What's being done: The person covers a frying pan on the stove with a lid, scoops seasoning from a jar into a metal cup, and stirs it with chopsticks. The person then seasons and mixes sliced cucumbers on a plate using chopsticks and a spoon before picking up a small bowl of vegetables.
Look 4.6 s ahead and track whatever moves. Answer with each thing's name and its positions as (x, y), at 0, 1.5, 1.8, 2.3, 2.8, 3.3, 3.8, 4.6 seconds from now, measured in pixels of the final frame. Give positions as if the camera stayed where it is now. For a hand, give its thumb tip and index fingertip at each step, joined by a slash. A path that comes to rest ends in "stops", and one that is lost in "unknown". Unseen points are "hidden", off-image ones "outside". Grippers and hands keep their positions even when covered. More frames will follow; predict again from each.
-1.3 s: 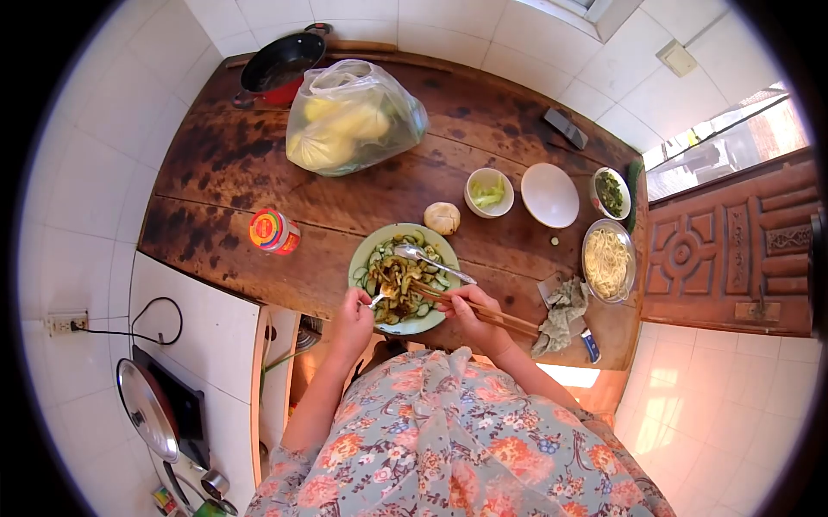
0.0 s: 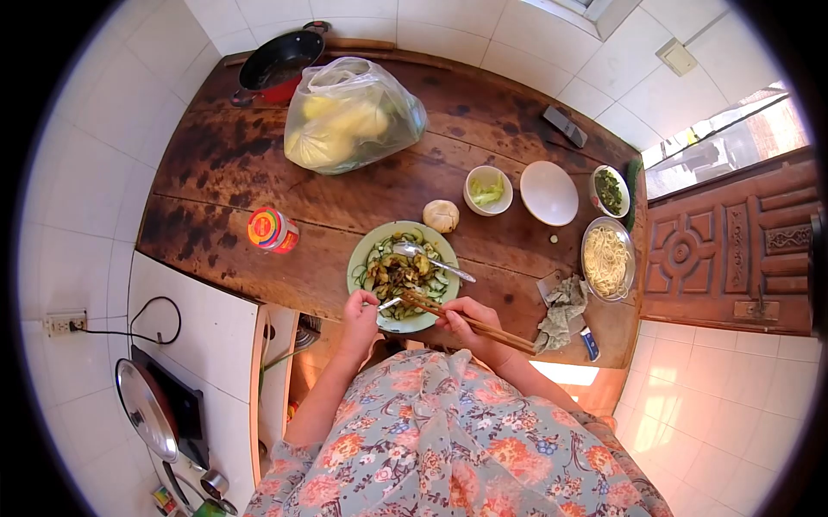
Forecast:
small white spoon: (388, 304) (378, 304) (375, 306) (348, 303) (308, 355) (229, 459) (214, 489) (209, 485)
pair of wooden chopsticks: (471, 323) (464, 317) (454, 321) (458, 310) (470, 296) (438, 297) (438, 292) (435, 302)
left hand: (372, 304)/(373, 297) (360, 308)/(364, 302) (358, 309)/(362, 304) (347, 321)/(350, 313) (310, 398)/(306, 389) (245, 481)/(239, 476) (226, 499)/(221, 497) (220, 498)/(220, 497)
right hand: (450, 312)/(444, 309) (444, 305)/(437, 298) (438, 311)/(431, 306) (457, 303)/(452, 299) (455, 286)/(450, 288) (452, 286)/(454, 280) (444, 291)/(446, 283) (442, 302)/(444, 293)

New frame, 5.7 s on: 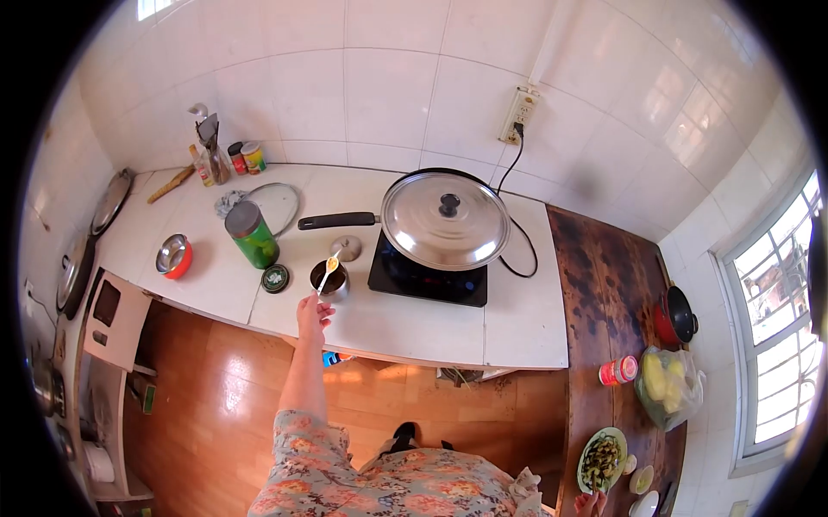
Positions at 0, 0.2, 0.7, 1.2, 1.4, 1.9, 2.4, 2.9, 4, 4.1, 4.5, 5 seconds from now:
pair of wooden chopsticks: (598, 489) (600, 503) (612, 497) (619, 507) (626, 503) (608, 501) (604, 487) stops
left hand: (314, 288)/(317, 294) (306, 303)/(310, 305) (414, 362)/(414, 366) (538, 421)/(538, 420) (560, 441)/(561, 439) (560, 455)/(558, 452) (517, 446)/(514, 442) (407, 435)/(407, 431) outside outside (183, 466)/(182, 463) (73, 430)/(71, 418)
right hand: (597, 484)/(597, 484) (602, 493)/(599, 492) (616, 486)/(617, 481) (619, 495)/(617, 493) (627, 491)/(625, 489) (611, 494)/(607, 492) (585, 486)/(578, 484) (521, 471)/(515, 473) (306, 454)/(307, 455) (293, 444)/(294, 445) (264, 401)/(266, 403) (251, 370)/(254, 372)

